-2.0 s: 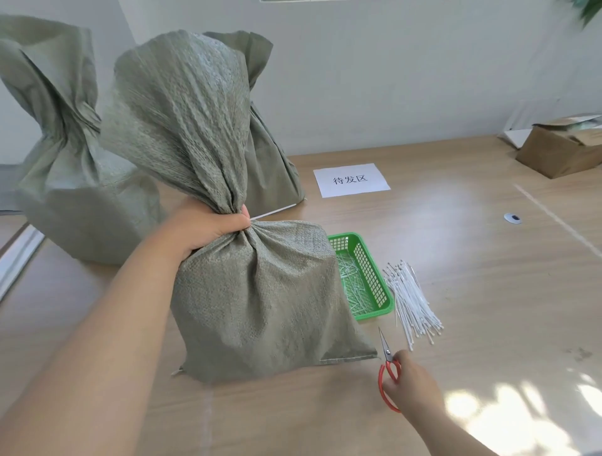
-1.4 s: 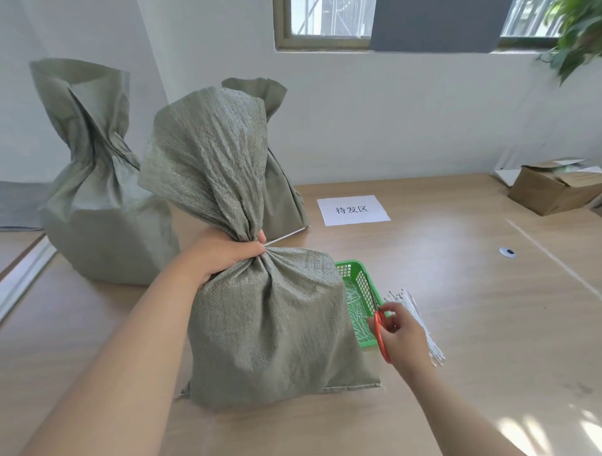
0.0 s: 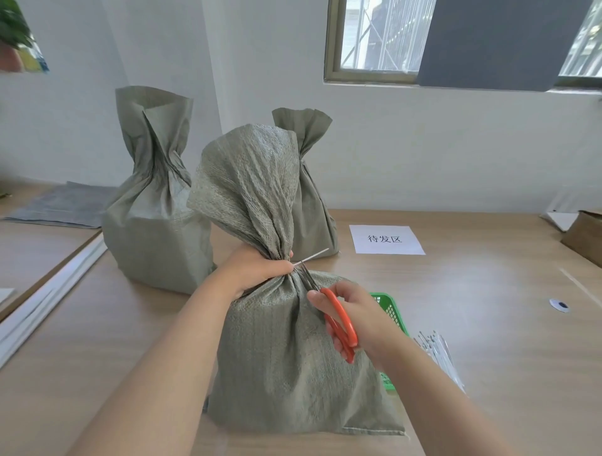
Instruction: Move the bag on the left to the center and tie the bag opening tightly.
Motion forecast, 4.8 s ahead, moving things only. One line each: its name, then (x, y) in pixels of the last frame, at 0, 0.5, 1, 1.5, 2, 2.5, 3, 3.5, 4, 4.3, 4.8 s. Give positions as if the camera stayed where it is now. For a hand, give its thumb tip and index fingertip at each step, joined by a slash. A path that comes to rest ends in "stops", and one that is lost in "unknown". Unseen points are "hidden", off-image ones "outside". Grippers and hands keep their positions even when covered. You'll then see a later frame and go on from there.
gray-green woven sack: (282, 313) (281, 310) (281, 311) (282, 314) (288, 311) (292, 309) (295, 305) (294, 304) (295, 307) (295, 311) (288, 310)
red-handled scissors: (325, 299) (317, 294) (313, 302) (312, 310) (373, 303) (399, 377) (404, 439) (401, 451) stops
left hand: (294, 268)/(293, 257) (293, 266)/(295, 255) (291, 267)/(294, 256) (294, 270)/(295, 260) (296, 269)/(295, 257) (295, 266)/(295, 255) (298, 265)/(296, 254) (296, 265)/(295, 254) (298, 268)/(297, 257) (297, 271)/(296, 262) (273, 275)/(270, 256)
right hand: (308, 292)/(320, 304) (301, 286)/(310, 299) (298, 292)/(308, 303) (299, 304)/(310, 311) (357, 296)/(368, 305) (394, 372)/(402, 376) (408, 448)/(412, 440) (403, 453)/(409, 451) (401, 409)/(402, 403) (380, 316)/(378, 306) (334, 322)/(347, 282)

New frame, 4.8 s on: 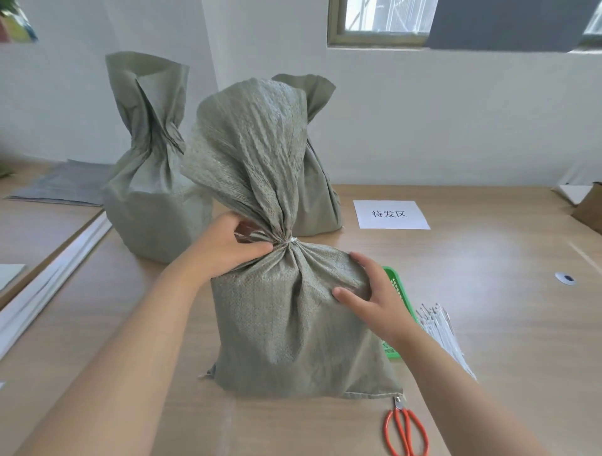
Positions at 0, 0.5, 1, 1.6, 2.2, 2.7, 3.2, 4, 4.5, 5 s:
gray-green woven sack: (290, 280) (291, 278) (291, 278) (312, 257) (452, 210) (547, 165) (505, 139) (420, 160) (419, 159) (415, 158)
left hand: (274, 245)/(271, 227) (248, 324)/(230, 280) (251, 345)/(235, 300) (275, 327)/(250, 286) (425, 267)/(390, 240) (530, 212)/(496, 190) (484, 173)/(465, 159) (406, 182)/(399, 173) (401, 187)/(391, 173) (395, 188)/(388, 174)
right hand: (335, 291)/(349, 253) (337, 309)/(351, 270) (329, 326)/(342, 294) (369, 302)/(382, 271) (525, 254)/(535, 234) outside (558, 161)/(566, 151) (449, 179)/(453, 168) (446, 178)/(451, 167) (444, 177)/(447, 167)

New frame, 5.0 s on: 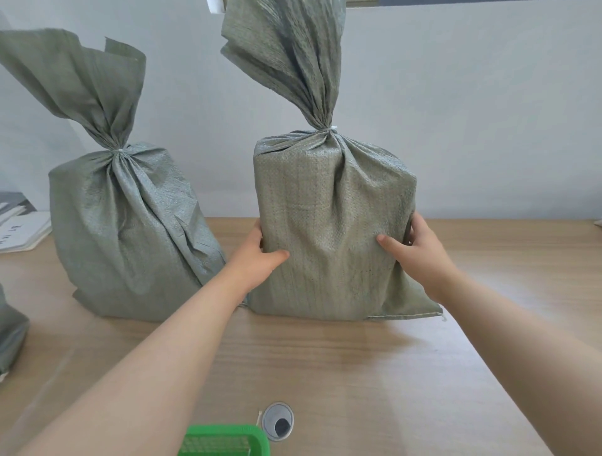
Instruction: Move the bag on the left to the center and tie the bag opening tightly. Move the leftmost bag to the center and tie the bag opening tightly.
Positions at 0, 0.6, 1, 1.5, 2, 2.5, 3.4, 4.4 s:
gray-green woven sack: (333, 193) (333, 196) (334, 196) (331, 208) stops
left hand: (285, 254)/(279, 225) (286, 271)/(265, 233) (287, 278)/(260, 234) (274, 329)/(240, 265) outside unknown
right hand: (380, 235)/(389, 211) (381, 242)/(399, 220) (385, 253)/(410, 219) (417, 313)/(448, 250) outside unknown

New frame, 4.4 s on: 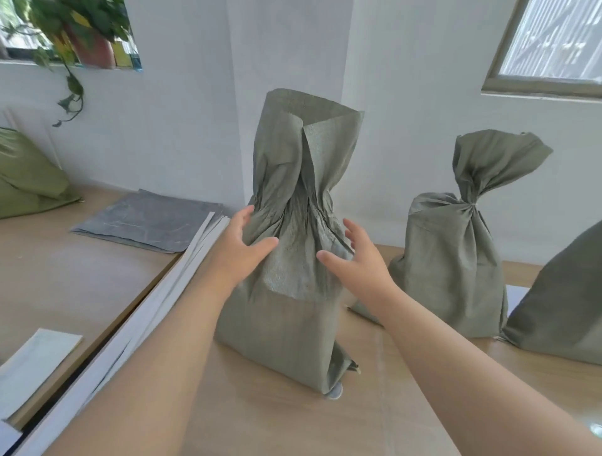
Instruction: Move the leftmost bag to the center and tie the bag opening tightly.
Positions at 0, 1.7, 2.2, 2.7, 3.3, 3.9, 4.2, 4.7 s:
gray-green woven sack: (290, 259) outside outside outside outside outside outside outside
left hand: (276, 239)/(254, 204) outside outside outside outside outside outside outside
right hand: (320, 250)/(346, 214) outside outside outside outside outside outside outside

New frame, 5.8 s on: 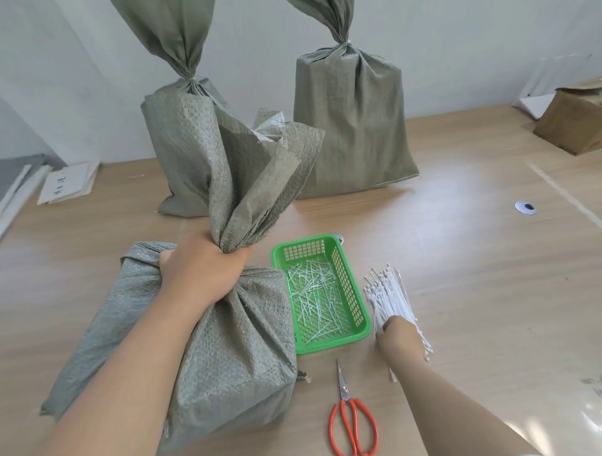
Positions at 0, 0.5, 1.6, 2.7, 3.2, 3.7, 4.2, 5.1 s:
gray-green woven sack: (218, 306) (206, 310) (108, 336) (97, 359) (97, 357) (106, 358) (98, 353) (88, 351)
white zip tie: hidden (384, 309) (182, 215) hidden hidden hidden (98, 314) (82, 313)
left hand: (248, 232)/(243, 240) (235, 237)/(230, 244) (103, 249)/(134, 257) (106, 283)/(106, 286) (88, 290)/(92, 274) (100, 282)/(89, 290) (120, 295)/(125, 285) (111, 285)/(117, 279)
right hand: (388, 338)/(389, 339) (388, 321)/(387, 323) (156, 235)/(156, 234) (93, 287)/(91, 278) (136, 288)/(124, 294) (132, 286)/(105, 302) (111, 304)/(113, 319) (77, 309)/(88, 324)

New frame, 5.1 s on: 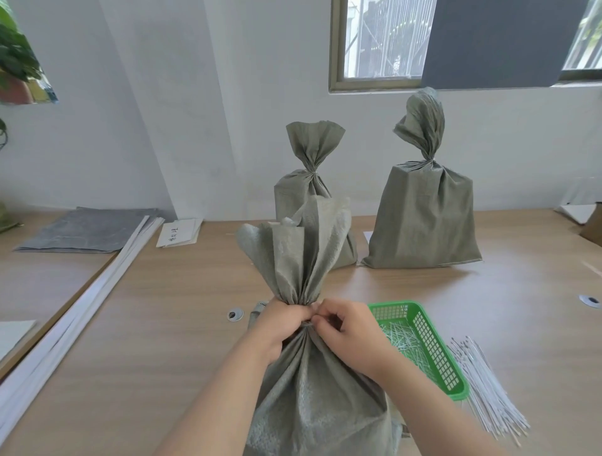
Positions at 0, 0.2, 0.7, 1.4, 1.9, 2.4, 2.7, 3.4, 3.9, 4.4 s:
white zip tie: (309, 322) (314, 324) (319, 330) (320, 316) (320, 309) (317, 309) (318, 309) (321, 313) stops
left hand: (320, 307)/(321, 304) (322, 308)/(326, 308) (332, 328)/(322, 317) (321, 309)/(318, 301) (320, 308)/(318, 303) (322, 305)/(322, 306) (324, 307)/(323, 305) (327, 314)/(326, 309) (330, 319)/(331, 311) (331, 321)/(330, 311)
right hand: (317, 317)/(327, 328) (324, 316)/(334, 330) (320, 310)/(334, 328) (325, 322)/(320, 315) (327, 311)/(324, 310) (327, 309)/(322, 308) (325, 311)/(322, 308) (331, 310)/(327, 310) (335, 312)/(325, 311) (335, 315)/(325, 315)

